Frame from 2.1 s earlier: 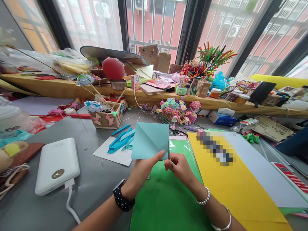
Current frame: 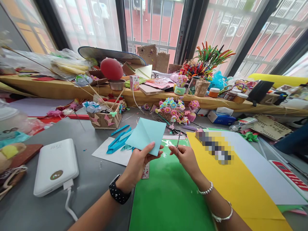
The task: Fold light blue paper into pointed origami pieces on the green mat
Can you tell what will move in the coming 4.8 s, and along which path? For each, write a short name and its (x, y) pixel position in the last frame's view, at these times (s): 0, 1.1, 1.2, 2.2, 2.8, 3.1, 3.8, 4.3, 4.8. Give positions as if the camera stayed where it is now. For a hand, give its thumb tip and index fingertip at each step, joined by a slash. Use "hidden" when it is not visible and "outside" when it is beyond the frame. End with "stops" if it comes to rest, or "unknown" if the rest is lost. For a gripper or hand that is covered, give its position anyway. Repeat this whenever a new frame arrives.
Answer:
light blue paper sheet: (146, 136) (163, 136) (160, 141) (165, 158) (164, 160) (165, 159) (167, 154) (163, 182) (165, 175)
small metal scissors: (178, 144) hidden hidden hidden hidden hidden hidden (164, 147) (164, 147)
left hand: (157, 143)/(158, 141) (163, 152)/(163, 154) (158, 146)/(159, 146) (157, 146)/(157, 146) (162, 151)/(161, 151) (159, 147)/(158, 148) (159, 147)/(158, 153) (164, 162)/(162, 167) (159, 157)/(160, 159)
right hand: (169, 147)/(172, 158) (170, 147)/(171, 153) (168, 150)/(170, 157) (171, 147)/(172, 153) (171, 147)/(174, 156) (172, 146)/(172, 156) (175, 144)/(178, 154) (166, 156)/(164, 156) (169, 153)/(168, 153)

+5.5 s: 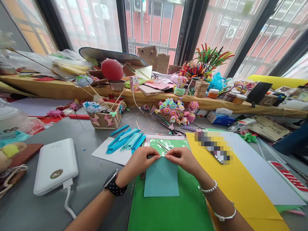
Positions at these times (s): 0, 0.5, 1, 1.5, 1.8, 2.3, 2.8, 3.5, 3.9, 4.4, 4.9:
light blue paper sheet: (162, 176) (157, 171) (163, 175) (168, 168) (166, 171) (170, 177) (171, 173) (164, 167) (165, 170) (166, 166) (159, 147)
left hand: (160, 157)/(161, 159) (154, 152)/(155, 155) (159, 156)/(158, 160) (153, 151)/(154, 155) (157, 154)/(158, 157) (160, 159)/(162, 160) (156, 153)/(157, 156) (155, 152)/(154, 156) (157, 153)/(158, 156) (152, 148)/(154, 150) (150, 140)/(149, 143)
right hand: (167, 157)/(165, 160) (171, 149)/(169, 149) (167, 155)/(165, 158) (172, 149)/(172, 152) (171, 151)/(169, 153) (166, 156)/(165, 159) (168, 154)/(166, 157) (176, 146)/(175, 149) (169, 152)/(167, 154) (171, 150)/(171, 153) (173, 147)/(172, 151)

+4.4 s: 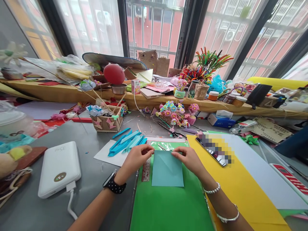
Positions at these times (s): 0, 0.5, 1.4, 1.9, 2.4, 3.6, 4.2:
light blue paper sheet: (167, 168) (161, 150) (165, 148) (162, 149) (169, 169) (155, 184) (165, 173)
left hand: (154, 151)/(155, 152) (151, 142)/(150, 146) (155, 146)/(157, 149) (153, 145)/(156, 151) (159, 152)/(157, 161) (161, 164)/(153, 171) (155, 158)/(152, 158)
right hand: (172, 153)/(172, 155) (174, 150)/(174, 154) (178, 145)/(174, 156) (175, 146)/(175, 138) (173, 153)/(169, 151) (162, 163)/(161, 159) (170, 150)/(170, 154)

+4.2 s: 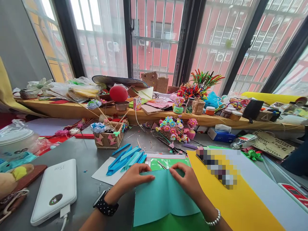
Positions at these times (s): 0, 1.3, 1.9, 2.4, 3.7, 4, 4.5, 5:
light blue paper sheet: (166, 196) (170, 182) (171, 184) (170, 184) (170, 186) (170, 185) (164, 190) (162, 213)
left hand: (156, 177)/(152, 178) (163, 176)/(167, 173) (161, 176)/(165, 173) (161, 177)/(165, 175) (162, 181)/(166, 178) (161, 181)/(166, 178) (161, 178)/(164, 180) (162, 180)/(163, 184)
right hand: (171, 169)/(170, 173) (170, 175)/(166, 173) (170, 175)/(165, 175) (172, 176)/(166, 177) (170, 177)/(164, 177) (170, 177)/(164, 177) (169, 178)/(166, 179) (166, 178)/(165, 184)

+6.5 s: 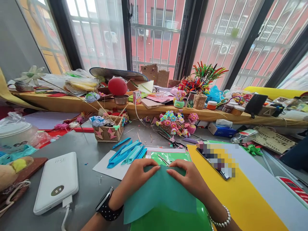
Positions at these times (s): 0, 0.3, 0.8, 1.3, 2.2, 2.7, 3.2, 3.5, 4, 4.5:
light blue paper sheet: (161, 191) (161, 190) (159, 194) (165, 178) (166, 176) (167, 179) (167, 179) (167, 179) (167, 175) (168, 175)
left hand: (159, 167)/(161, 170) (157, 165)/(160, 166) (160, 169)/(160, 174) (162, 169)/(165, 169) (160, 172)/(167, 167) (160, 172)/(167, 168) (161, 171)/(167, 169) (160, 173)/(168, 169) (162, 173)/(167, 169) (162, 170)/(166, 169)
right hand: (168, 170)/(167, 170) (169, 176)/(167, 170) (172, 168)/(171, 162) (169, 170)/(165, 170) stops

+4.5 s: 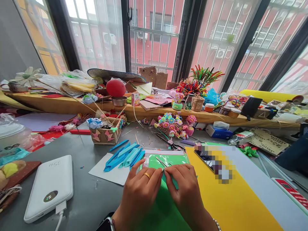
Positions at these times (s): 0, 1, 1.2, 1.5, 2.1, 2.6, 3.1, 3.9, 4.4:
light blue paper sheet: (166, 178) (160, 204) (162, 194) (166, 192) (156, 187) (160, 195) (157, 184) (155, 178) (160, 187)
left hand: (160, 173)/(164, 172) (159, 178)/(161, 180) (160, 175)/(163, 177) (161, 174)/(163, 177) (150, 161)/(153, 160) (161, 170)/(163, 172) (156, 165)/(157, 168) (151, 159)/(152, 163) (156, 163)/(160, 168)
right hand: (168, 172)/(164, 174) (165, 177)/(163, 180) (166, 174)/(164, 177) (167, 175)/(165, 179) (174, 166)/(169, 176) (166, 173)/(166, 178) (170, 170)/(167, 175) (177, 163)/(173, 166) (170, 170)/(169, 172)

